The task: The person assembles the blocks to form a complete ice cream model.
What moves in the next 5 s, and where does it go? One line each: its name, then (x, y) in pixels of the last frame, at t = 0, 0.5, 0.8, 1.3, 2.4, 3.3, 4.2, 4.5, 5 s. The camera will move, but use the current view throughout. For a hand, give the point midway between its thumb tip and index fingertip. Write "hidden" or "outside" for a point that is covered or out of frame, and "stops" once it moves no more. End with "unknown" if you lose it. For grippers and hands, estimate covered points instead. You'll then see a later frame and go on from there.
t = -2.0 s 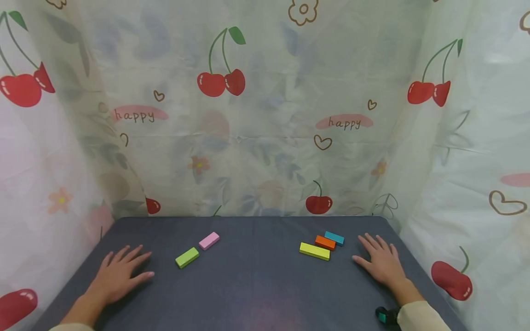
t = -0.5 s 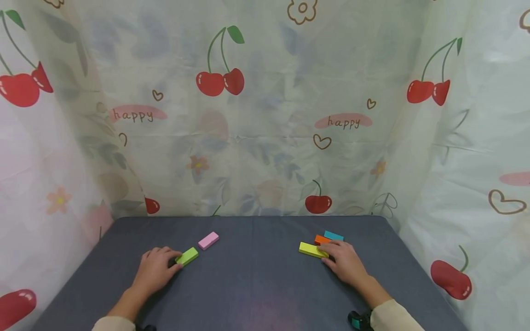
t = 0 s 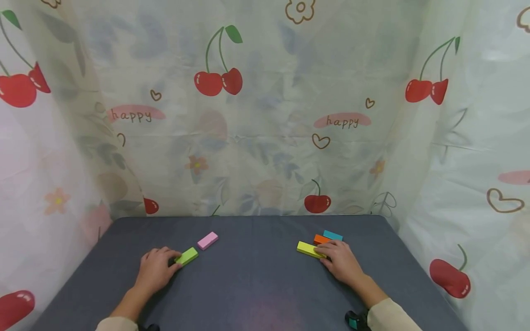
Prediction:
long yellow block: (311, 250) (306, 253) (302, 255) (292, 260) (275, 268) (263, 276) stops
green block: (187, 257) (193, 258) (197, 257) (208, 257) (230, 254) (249, 254) (257, 257) stops
left hand: (185, 258) (190, 258) (195, 257) (205, 257) (228, 252) (245, 252) (254, 254) stops
right hand: (315, 252) (309, 256) (304, 259) (295, 264) (276, 273) (265, 282) stops

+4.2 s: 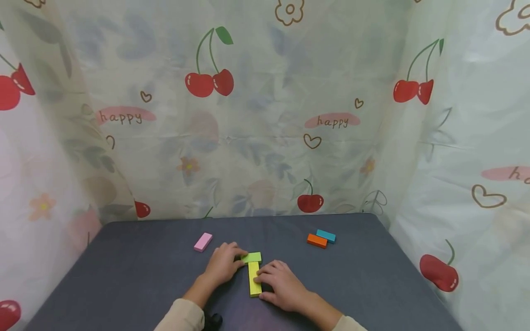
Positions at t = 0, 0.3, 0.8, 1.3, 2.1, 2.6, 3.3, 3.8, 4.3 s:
orange block: (317, 241) (317, 241) (317, 241) (317, 241) (317, 241) (317, 241) (315, 240) (308, 238) (289, 239)
left hand: (247, 255) (248, 255) (248, 256) (256, 268) (257, 272) stops
right hand: (256, 285) (255, 285) (255, 283) (271, 270) (285, 258) (303, 248) (313, 245) (305, 244) (287, 245)

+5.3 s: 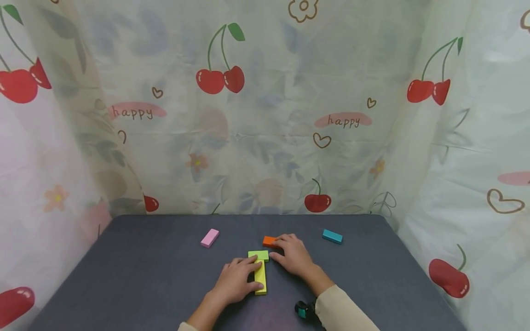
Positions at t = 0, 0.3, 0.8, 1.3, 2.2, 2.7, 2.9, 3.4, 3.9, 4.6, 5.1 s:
orange block: (272, 242) (267, 242) (260, 244) (257, 247) stops
right hand: (271, 246) (267, 246) (262, 246) (261, 248) (260, 248) (268, 247) (275, 246) (295, 241) (314, 239) (327, 236) (320, 237)

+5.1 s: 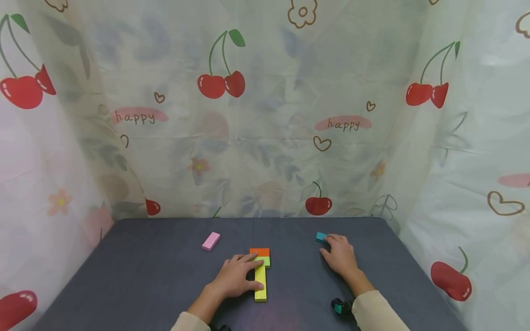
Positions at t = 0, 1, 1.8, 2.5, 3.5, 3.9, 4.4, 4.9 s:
blue block: (324, 237) (304, 238) (280, 240) (265, 242) (258, 244) stops
right hand: (321, 240) (301, 241) (278, 243) (265, 247) (259, 246) (260, 247) (261, 255) (257, 259)

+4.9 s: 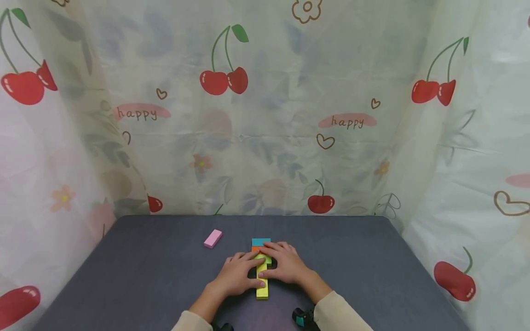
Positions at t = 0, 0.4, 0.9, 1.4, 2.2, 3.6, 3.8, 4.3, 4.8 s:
pink block: (213, 238) (213, 238) (213, 238) (213, 238) (216, 236) (255, 234) (257, 234) (259, 234) (261, 235)

